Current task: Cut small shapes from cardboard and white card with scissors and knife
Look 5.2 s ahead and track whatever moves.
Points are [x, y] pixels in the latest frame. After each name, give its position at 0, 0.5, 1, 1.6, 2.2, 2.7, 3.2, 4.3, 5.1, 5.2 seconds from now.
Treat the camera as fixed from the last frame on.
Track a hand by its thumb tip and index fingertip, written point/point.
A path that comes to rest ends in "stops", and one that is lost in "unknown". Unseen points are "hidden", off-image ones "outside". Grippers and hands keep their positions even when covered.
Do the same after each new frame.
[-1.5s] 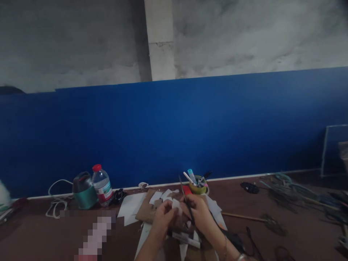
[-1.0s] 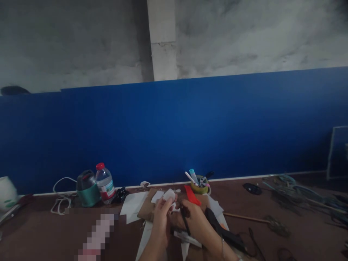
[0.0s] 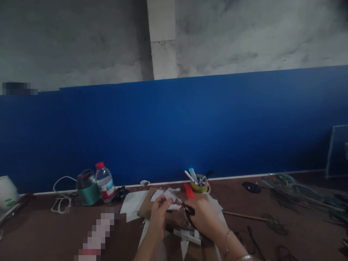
black-handled scissors: [183, 205] [184, 205] [185, 207] [185, 205] [185, 206] [187, 203] [183, 220] [183, 215] [185, 225] [185, 225]
small rounded white card piece: [169, 195] [170, 195] [170, 196] [169, 196] [170, 197] [169, 196] [179, 204] [171, 195] [187, 205] [188, 205]
left hand: [173, 199]/[171, 201] [174, 198]/[172, 200] [174, 199]/[173, 200] [174, 200]/[173, 200] [174, 200]/[173, 200] [171, 199]/[171, 197] [180, 205]/[183, 205] [172, 198]/[173, 202] [183, 204]/[184, 207] [183, 204]/[184, 207]
right hand: [188, 209]/[186, 215] [187, 210]/[188, 214] [188, 213]/[190, 218] [189, 210]/[191, 215] [190, 212]/[191, 217] [188, 208]/[189, 205] [180, 216]/[180, 222] [190, 227]/[186, 217] [188, 201]/[182, 200] [188, 201]/[182, 200]

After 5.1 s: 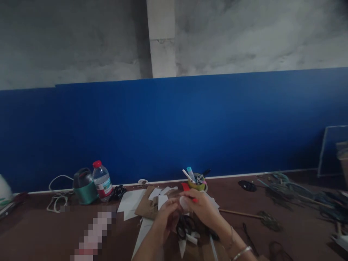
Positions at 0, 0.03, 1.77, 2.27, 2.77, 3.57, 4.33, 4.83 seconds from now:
small rounded white card piece: [184, 203] [185, 203] [178, 204] [181, 203] [174, 197] stops
black hot glue gun: hidden hidden [189, 205] [194, 198] [192, 203] [188, 211] [188, 210] [220, 206]
left hand: [180, 202]/[181, 205] [180, 202]/[181, 205] [179, 203]/[175, 203] [180, 203]/[178, 205] [171, 199]/[171, 201] stops
right hand: [185, 199]/[179, 198] [185, 199]/[179, 198] [186, 206]/[184, 196] [185, 202]/[188, 196] unknown

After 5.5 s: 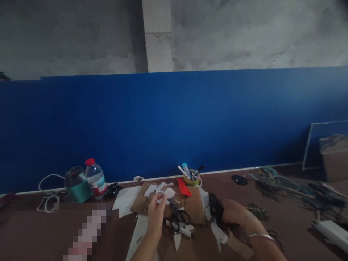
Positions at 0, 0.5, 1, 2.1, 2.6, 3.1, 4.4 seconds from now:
black-handled scissors: [177, 215] [177, 215] [180, 211] [184, 194] [193, 191] hidden [183, 203]
small rounded white card piece: [169, 193] [169, 193] [168, 193] [166, 205] [165, 213] [165, 212] [167, 211]
white card sheet: [126, 199] [126, 199] [126, 199] [126, 199] [126, 199] [126, 199] [128, 187]
left hand: [166, 195]/[166, 197] [167, 195]/[166, 198] [165, 195]/[164, 197] [161, 206]/[164, 201] [159, 214]/[163, 209] [158, 214]/[162, 209] [118, 187]/[117, 177]
right hand: [229, 219]/[221, 214] [228, 211]/[221, 202] [183, 219]/[180, 210] [189, 203]/[187, 190] [193, 198]/[195, 185] unknown

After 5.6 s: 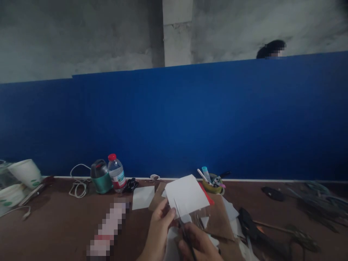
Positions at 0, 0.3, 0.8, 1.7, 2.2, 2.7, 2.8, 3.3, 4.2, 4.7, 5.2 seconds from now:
black-handled scissors: [182, 226] [183, 228] [184, 228] [186, 229] [186, 232] [186, 232] [186, 233] [183, 229] [199, 208] [194, 212] [194, 213]
white card sheet: [186, 196] [188, 197] [188, 196] [192, 200] [193, 203] [188, 201] [187, 200] [182, 199] [188, 191] stops
narrow card strip: hidden hidden hidden hidden [178, 219] [175, 219] [174, 219] [169, 216] [179, 209] [175, 196] [175, 197]
left hand: [175, 207]/[173, 196] [175, 208]/[170, 196] [175, 208]/[165, 192] [178, 210]/[171, 196] [176, 208]/[173, 220] [175, 212]/[173, 218] [174, 212]/[173, 215] [169, 213]/[167, 216] [180, 210]/[179, 213] [179, 195]/[176, 193] [181, 196]/[179, 194]
right hand: [180, 245]/[179, 238] [181, 243]/[180, 239] [180, 243]/[181, 242] [181, 240]/[182, 242] [181, 243]/[181, 239] [178, 243]/[179, 235] [179, 241]/[180, 235] [177, 234]/[177, 238] [189, 217]/[191, 208] [186, 219]/[189, 217] [184, 218]/[188, 218]

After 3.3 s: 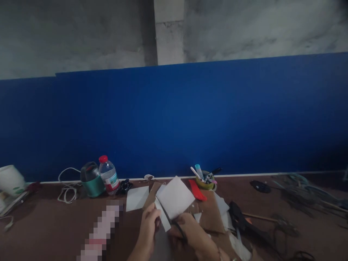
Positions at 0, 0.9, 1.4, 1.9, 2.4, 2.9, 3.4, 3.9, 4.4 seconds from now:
black-handled scissors: [176, 226] [192, 205] [187, 210] [187, 210] [187, 211] [185, 214] [183, 215] [189, 207] [202, 199]
white card sheet: [176, 197] [182, 188] stops
narrow card strip: [163, 215] [174, 208] [170, 194] [169, 195] [169, 195] [170, 197] [170, 195] [179, 195] [168, 196]
left hand: [162, 212]/[161, 215] [174, 209]/[173, 211] [173, 193]/[170, 192] [175, 194]/[173, 192] [173, 196]/[170, 191] [174, 199]/[171, 191] [170, 199]/[170, 195] [182, 203]/[187, 200] [168, 190]/[168, 199]
right hand: [170, 232]/[171, 236] [182, 214]/[185, 205] [179, 217]/[182, 215] [178, 216]/[181, 216] [178, 215]/[182, 217] [176, 218]/[180, 221] [174, 224]/[179, 225] [194, 218]/[188, 200] [192, 201]/[196, 197]

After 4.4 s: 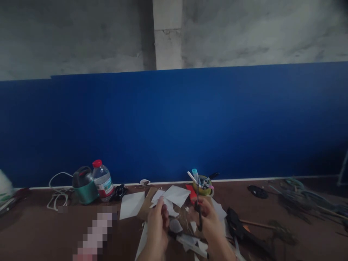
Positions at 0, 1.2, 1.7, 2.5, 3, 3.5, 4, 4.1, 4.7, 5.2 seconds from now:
black-handled scissors: [198, 206] [184, 213] stops
left hand: [164, 196]/[164, 206] [181, 199]/[181, 205] [181, 199]/[181, 206] [180, 197]/[180, 205] [177, 194]/[177, 201] [179, 196]/[179, 201] stops
right hand: [188, 208]/[192, 203] [174, 216]/[175, 210] [175, 217]/[175, 211] [176, 217]/[175, 210] [176, 216]/[180, 219] [177, 217]/[179, 218] [177, 216]/[178, 215] [176, 218]/[179, 217] [176, 218]/[181, 219] [177, 220]/[177, 214]

